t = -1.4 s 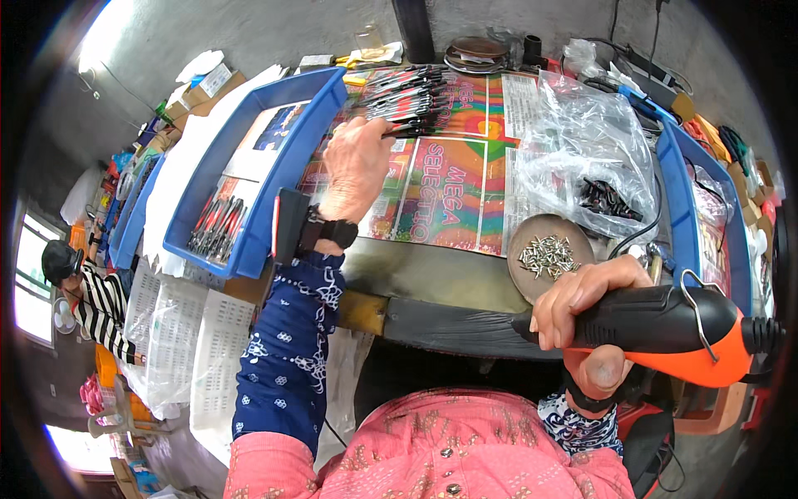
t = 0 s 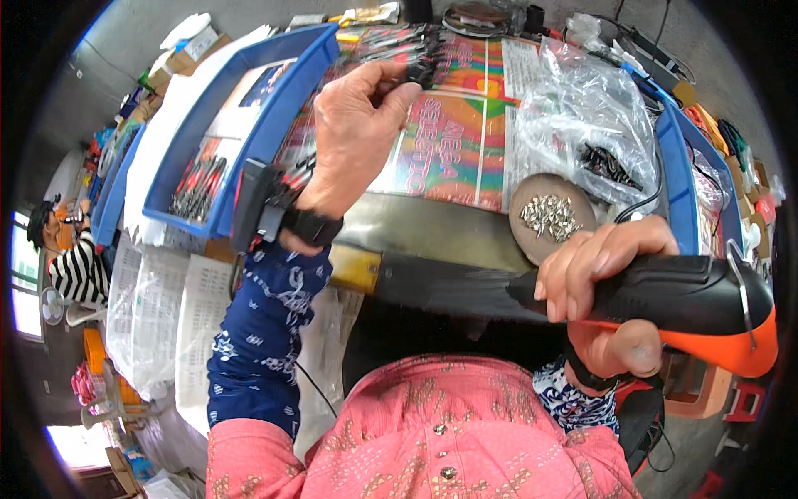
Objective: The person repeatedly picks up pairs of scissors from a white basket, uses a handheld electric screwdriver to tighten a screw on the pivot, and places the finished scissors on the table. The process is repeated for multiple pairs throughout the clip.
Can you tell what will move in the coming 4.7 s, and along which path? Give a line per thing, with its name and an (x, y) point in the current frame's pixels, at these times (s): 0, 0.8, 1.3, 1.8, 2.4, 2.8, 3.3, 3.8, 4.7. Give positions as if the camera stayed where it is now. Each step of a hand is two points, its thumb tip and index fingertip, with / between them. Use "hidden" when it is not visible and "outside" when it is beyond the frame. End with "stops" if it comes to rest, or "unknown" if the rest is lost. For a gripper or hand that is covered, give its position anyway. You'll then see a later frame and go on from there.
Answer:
black and red drawing compass: (401, 79) (419, 333) (428, 313) stops
left hand: (411, 88)/(401, 78) (424, 311)/(428, 314) (431, 312)/(433, 315) (432, 310)/(434, 317) stops

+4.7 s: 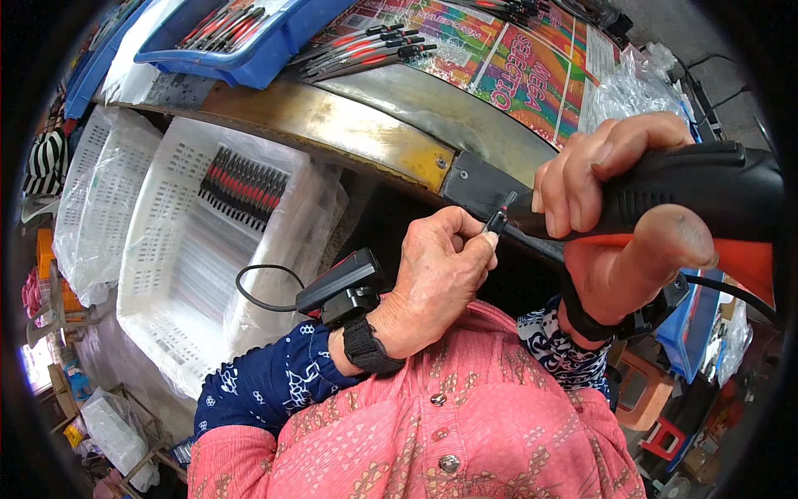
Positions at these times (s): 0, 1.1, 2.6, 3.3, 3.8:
black and orange electric screwdriver: hidden (719, 275) (670, 231) (644, 214) (609, 196)
black and red drawing compass: (493, 230) (385, 53) hidden hidden hidden
small bunch of black and red compasses: (362, 51) (362, 51) (406, 44) (214, 234) (245, 246)
left hand: (494, 234)/(491, 247) (385, 68)/(361, 30) (389, 54)/(395, 37) (208, 240)/(208, 239) (237, 254)/(233, 240)

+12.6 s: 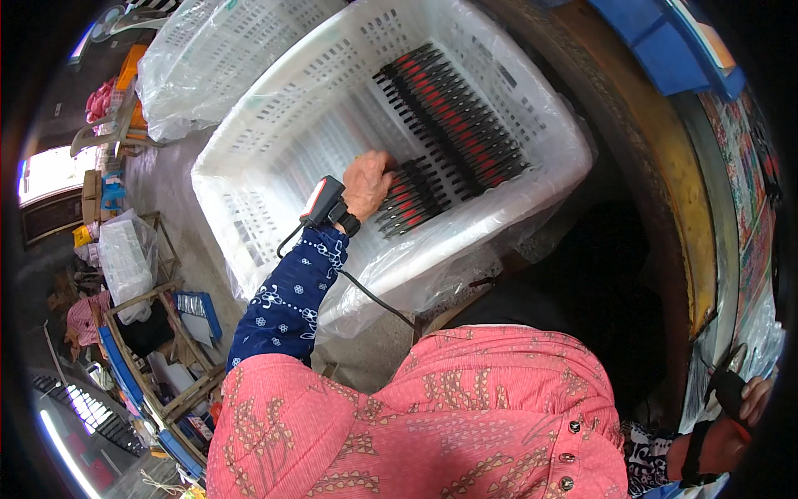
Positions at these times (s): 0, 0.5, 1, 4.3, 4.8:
black and orange electric screwdriver: hidden hidden (728, 390) (728, 396) (728, 441)
left hand: (391, 172)/(388, 165) (383, 162)/(386, 154) (439, 83)/(441, 73) (434, 83)/(437, 73) (722, 132)/(725, 118)

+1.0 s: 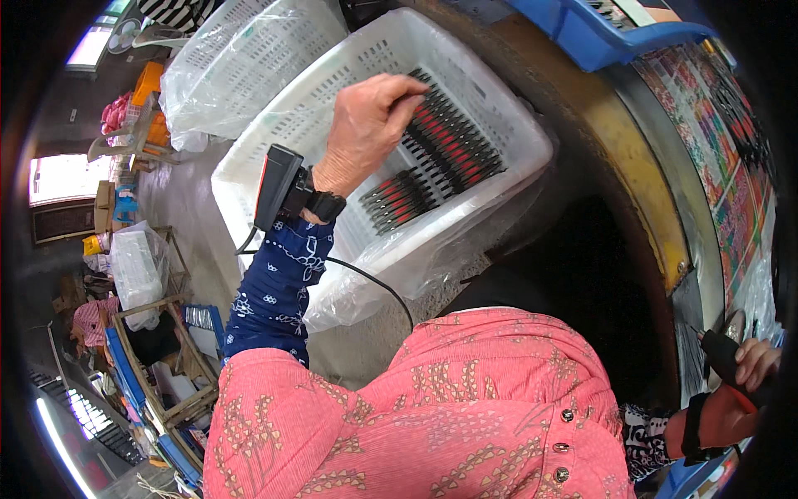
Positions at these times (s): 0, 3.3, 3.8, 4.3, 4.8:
black and orange electric screwdriver: (729, 361) (730, 362) (738, 408) hidden hidden
left hand: (414, 98)/(417, 89) (407, 96)/(409, 89) (624, 73)/(629, 62) (733, 134)/(736, 120) unknown

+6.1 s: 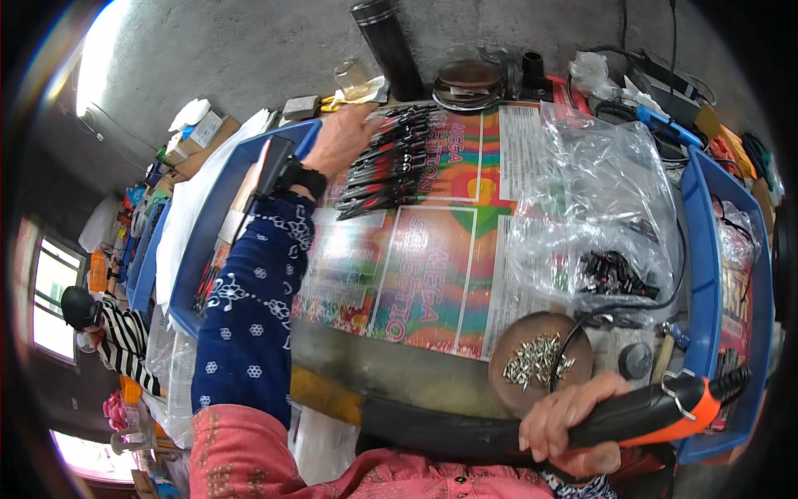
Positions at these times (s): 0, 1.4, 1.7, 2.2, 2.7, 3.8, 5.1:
black and orange electric screwdriver: (630, 418) (605, 462) (579, 496) outside outside outside outside
large pile of black and red compasses: (389, 162) (421, 232) (422, 233) (431, 217) stops
black and red drawing compass: hidden hidden hidden (384, 247) (386, 248) (401, 444) (414, 440)
left hand: (381, 117)/(374, 108) (416, 179)/(410, 163) (406, 186)/(399, 174) (416, 285)/(417, 265) (413, 282)/(413, 267) (397, 446)/(408, 443) (412, 444)/(420, 446)
right hand: (617, 459)/(578, 405) outside/(560, 429) outside/(551, 437) outside/(543, 444) outside/(543, 457) outside outside/(377, 489)

